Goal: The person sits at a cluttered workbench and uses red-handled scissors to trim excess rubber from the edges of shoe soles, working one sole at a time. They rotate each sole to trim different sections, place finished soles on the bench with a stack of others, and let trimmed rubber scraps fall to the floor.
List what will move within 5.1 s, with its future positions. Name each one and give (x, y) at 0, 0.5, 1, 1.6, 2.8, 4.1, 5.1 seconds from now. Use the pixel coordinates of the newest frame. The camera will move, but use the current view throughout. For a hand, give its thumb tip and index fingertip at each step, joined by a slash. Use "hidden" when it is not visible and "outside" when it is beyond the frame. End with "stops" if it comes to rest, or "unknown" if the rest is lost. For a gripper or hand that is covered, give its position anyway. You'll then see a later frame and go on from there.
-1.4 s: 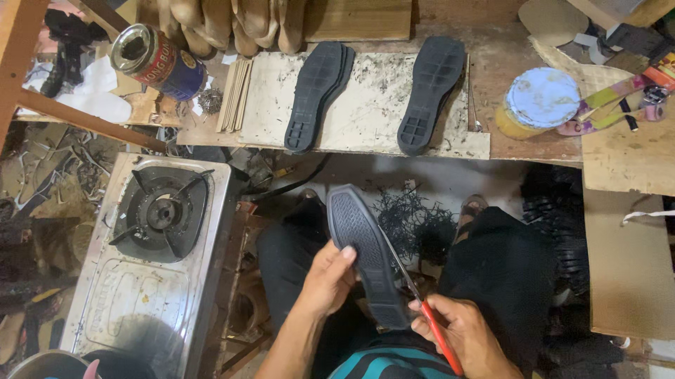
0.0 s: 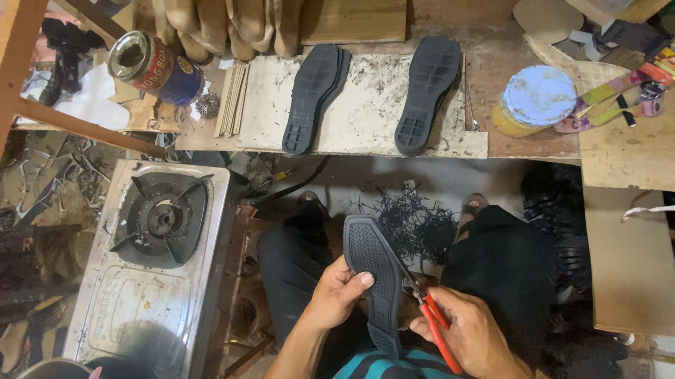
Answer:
black rubber shoe sole: (378, 282) (373, 273) (369, 274) (369, 277) (400, 268) (314, 240) (325, 250)
red-handled scissors: (423, 301) (428, 293) (428, 291) (431, 295) (445, 259) (425, 307) (421, 308)
left hand: (371, 278)/(378, 259) (354, 265)/(366, 247) (355, 268)/(363, 253) (356, 274)/(365, 262) (379, 289)/(401, 281) (328, 260)/(322, 237) (338, 276)/(338, 254)
right hand: (412, 324)/(423, 308) (424, 317)/(420, 294) (418, 322)/(427, 294) (422, 331)/(430, 292) (422, 292)/(423, 270) (420, 341)/(424, 304) (416, 344)/(419, 306)

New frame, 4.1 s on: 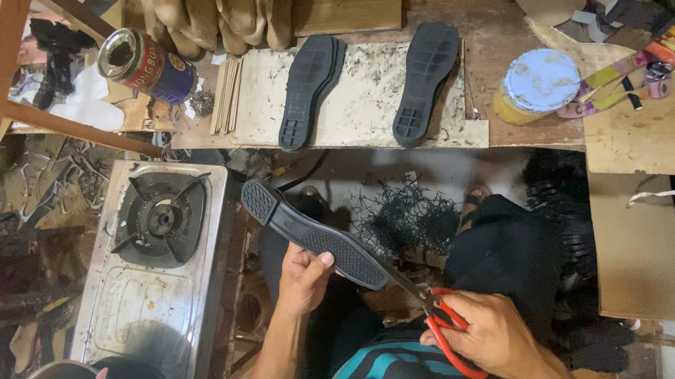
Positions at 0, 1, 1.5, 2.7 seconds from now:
black rubber shoe sole: (313, 236) (325, 246) (330, 249) (366, 280)
red-handled scissors: (427, 301) (423, 302) (428, 306) (416, 312)
left hand: (328, 256)/(321, 233) (339, 272)/(338, 249) (333, 266)/(339, 243) (361, 270)/(364, 250)
right hand: (423, 335)/(426, 298) (419, 338)/(421, 300) (425, 339)/(434, 316) (410, 338)/(415, 320)

